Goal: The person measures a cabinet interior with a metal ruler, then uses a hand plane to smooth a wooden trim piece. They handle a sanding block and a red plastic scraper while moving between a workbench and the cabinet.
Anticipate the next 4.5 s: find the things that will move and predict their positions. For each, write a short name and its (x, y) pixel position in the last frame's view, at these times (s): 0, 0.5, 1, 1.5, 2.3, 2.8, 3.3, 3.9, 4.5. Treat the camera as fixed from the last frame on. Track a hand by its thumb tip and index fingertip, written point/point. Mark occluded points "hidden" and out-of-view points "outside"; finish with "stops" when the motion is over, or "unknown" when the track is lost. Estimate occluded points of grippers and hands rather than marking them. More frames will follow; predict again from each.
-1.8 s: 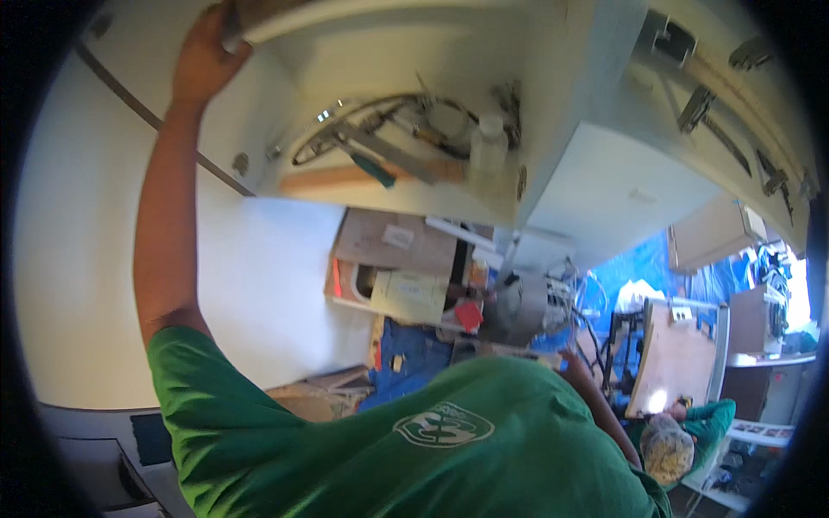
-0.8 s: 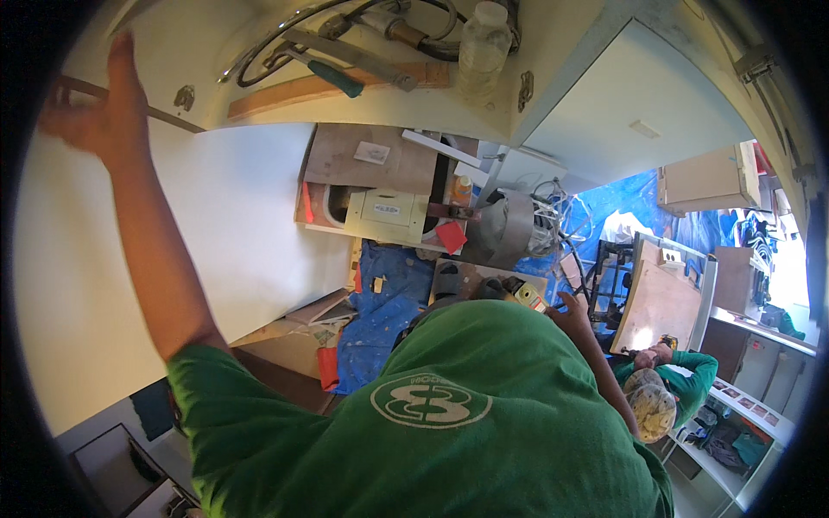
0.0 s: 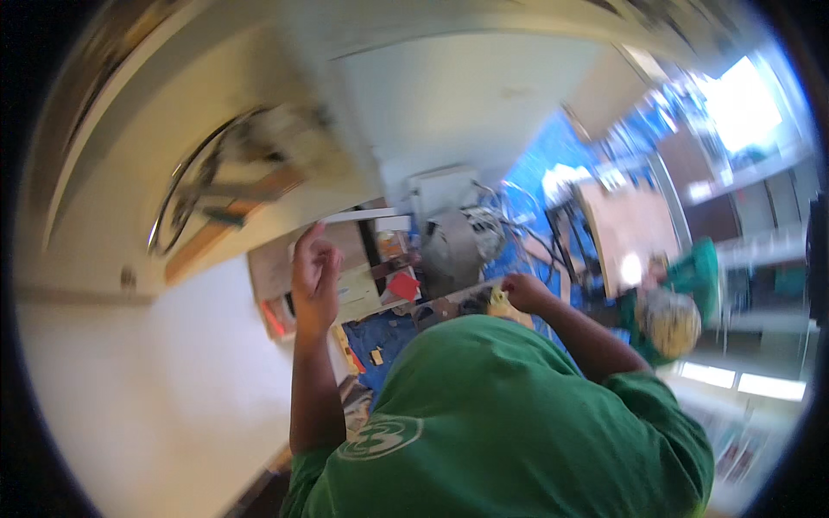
left hand: (333, 249)/(329, 234) (399, 299)/(398, 312) (405, 281)/(409, 294) (445, 205)/(461, 199) (351, 410)/(381, 412) unknown
right hand: (507, 296)/(507, 290) (536, 361)/(544, 358) (515, 278)/(521, 289) (451, 259)/(441, 211) (538, 317)/(542, 299) (537, 314)/(543, 307) (533, 314)/(535, 311) (538, 303)/(541, 294) (554, 334)/(556, 327)

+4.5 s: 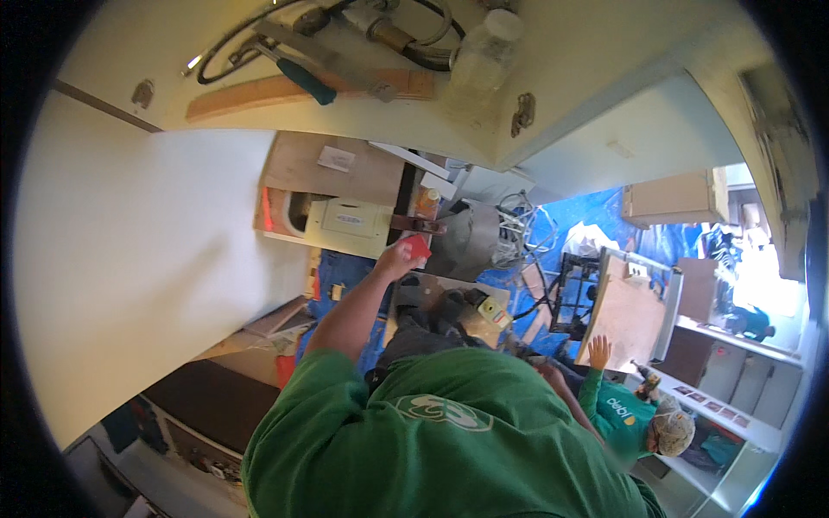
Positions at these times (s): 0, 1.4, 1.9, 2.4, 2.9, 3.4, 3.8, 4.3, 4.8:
orange drink bottle with white cap: (427, 203) (521, 290) (589, 291) (615, 309) (590, 320) (575, 322) (578, 319) stops
left hand: (423, 261)/(410, 247) (526, 320)/(532, 277) (588, 131)/(568, 83) (532, 174)/(520, 140) (504, 192)/(504, 156) (513, 138)/(510, 154) (522, 121)/(513, 138) (517, 112)/(507, 140) (551, 132)/(525, 132)
right hand: (528, 375)/(532, 369) (544, 268)/(512, 278) (622, 278)/(587, 287) (644, 294)/(612, 297) (624, 303)/(590, 309) (611, 302)/(579, 307) (614, 298)/(583, 304) (612, 294)/(583, 302) (616, 289)/(588, 294)

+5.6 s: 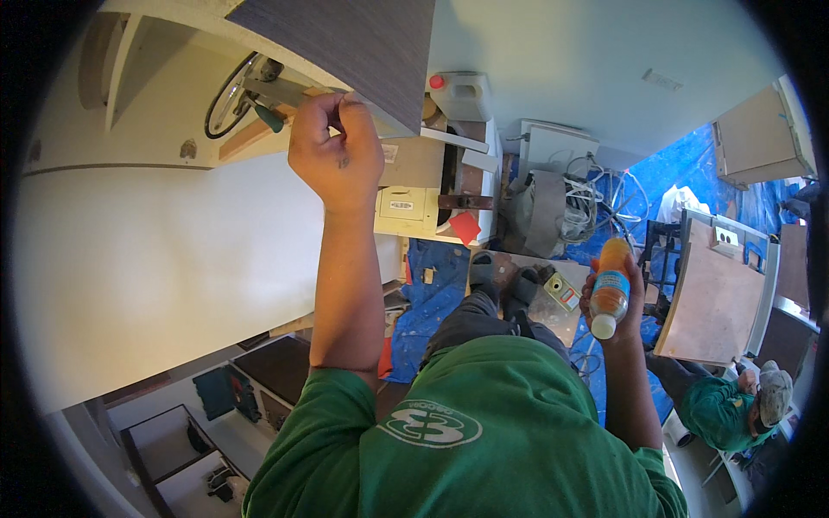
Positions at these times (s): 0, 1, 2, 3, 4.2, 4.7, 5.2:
steel ruler: (278, 91) (278, 91) (278, 91) hidden (283, 90) (265, 98) (301, 190)
orange drink bottle with white cap: (610, 287) (614, 292) (514, 284) (467, 183) (459, 185) stops
left hand: (346, 102)/(347, 104) (391, 109)/(377, 126) (512, 304)/(513, 262) (478, 182)/(464, 168) (320, 96)/(319, 113) (280, 112)/(288, 115) (425, 276)/(418, 276)
right hand: (632, 254)/(598, 262) (637, 259)/(602, 266) (520, 253)/(504, 262) (558, 325)/(562, 330) (547, 292)/(552, 291) (543, 299)/(553, 291) (433, 271)/(432, 229)

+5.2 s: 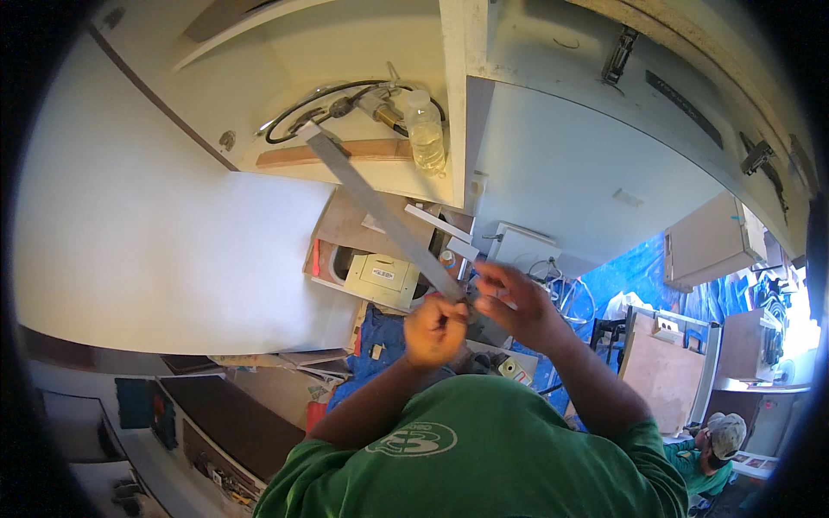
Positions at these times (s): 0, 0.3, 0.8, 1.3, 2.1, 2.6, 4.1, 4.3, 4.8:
steel ruler: (382, 214) (430, 178) (493, 174) (600, 181) (601, 183) (582, 185) (489, 98) (490, 94) (485, 88)
left hand: (462, 309)/(455, 309) (502, 314)/(504, 301) (445, 194)/(431, 180) (472, 85)/(449, 59) (474, 81)/(455, 63) (465, 79)/(448, 66) (427, 103)/(412, 71) (430, 101)/(410, 67) (442, 98)/(422, 65)
right hand: (481, 299)/(480, 272) (476, 255)/(479, 222) (524, 253)/(504, 259) (583, 270)/(556, 267) (586, 276)/(561, 272) (581, 261)/(555, 264) (543, 129)/(533, 104) (541, 124)/(532, 96) (537, 125)/(524, 97)

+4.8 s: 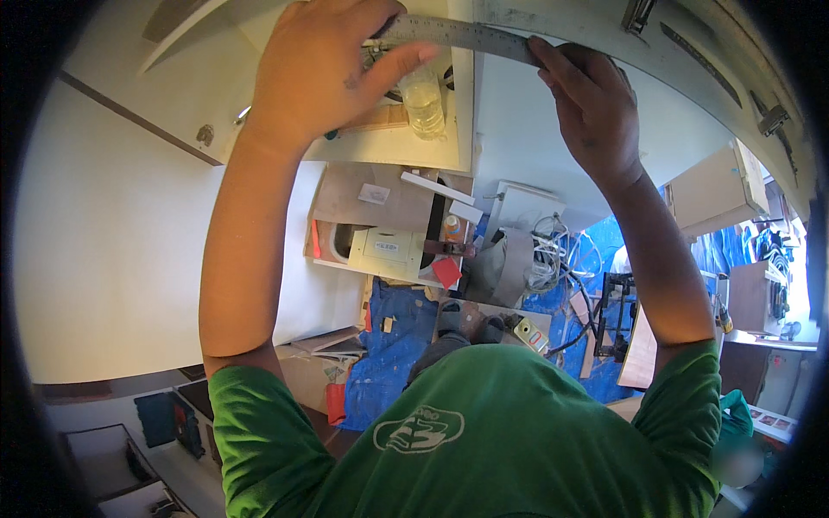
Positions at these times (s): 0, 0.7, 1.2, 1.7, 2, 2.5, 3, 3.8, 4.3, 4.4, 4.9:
steel ruler: (486, 39) (492, 69) (488, 126) (487, 40) (481, 39) (483, 118) (475, 199) (445, 104) (475, 74) (448, 88) (436, 102)
left hand: (440, 51)/(411, 16) (439, 75)/(407, 56) (430, 127)/(410, 111) (428, 41)/(394, 29) (424, 42)/(392, 28) (429, 123)/(410, 108) (442, 205)/(425, 193) (387, 139)/(401, 161) (414, 41)/(423, 76) (415, 78)/(416, 104) (407, 84)/(415, 121)
right hand: (548, 77)/(532, 47) (544, 96)/(522, 71) (527, 140)/(507, 117) (546, 74)/(548, 43) (548, 72)/(543, 41) (524, 134)/(520, 112) (499, 209)/(498, 187) (499, 130)/(516, 109) (517, 100)/(529, 74) (497, 118)/(516, 97) (489, 128)/(509, 114)

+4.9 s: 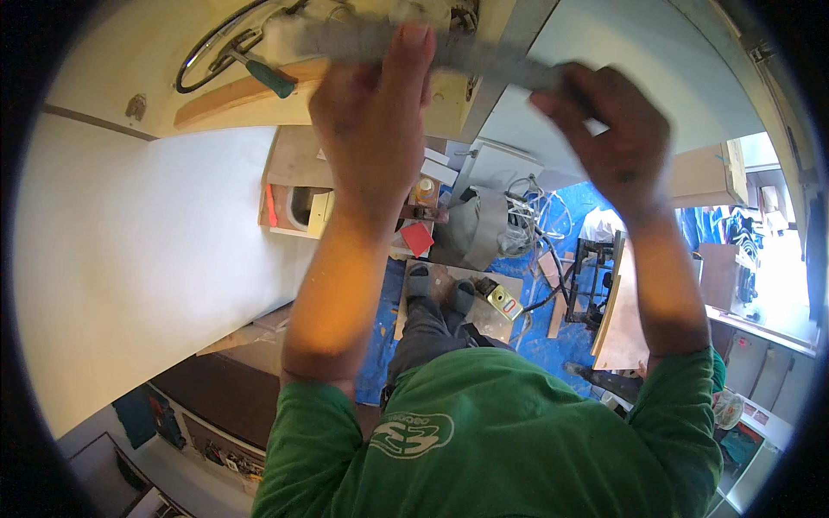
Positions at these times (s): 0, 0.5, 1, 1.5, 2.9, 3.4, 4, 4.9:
steel ruler: (460, 53) (452, 116) (463, 88) (443, 148) (480, 47) outside (464, 92) (450, 138)
left hand: (420, 19)/(425, 79) (423, 95)/(434, 126) (444, 67)/(445, 118) (425, 138)/(433, 163) (443, 9)/(460, 59) outside (439, 65)/(442, 97) (435, 124)/(437, 156)
right hand: (533, 103)/(560, 87) (506, 142)/(524, 128) (530, 128)/(554, 110) (486, 169)/(501, 155) (567, 104)/(592, 71) (611, 42)/(642, 19) (539, 127)/(560, 111) (502, 161)/(518, 148)

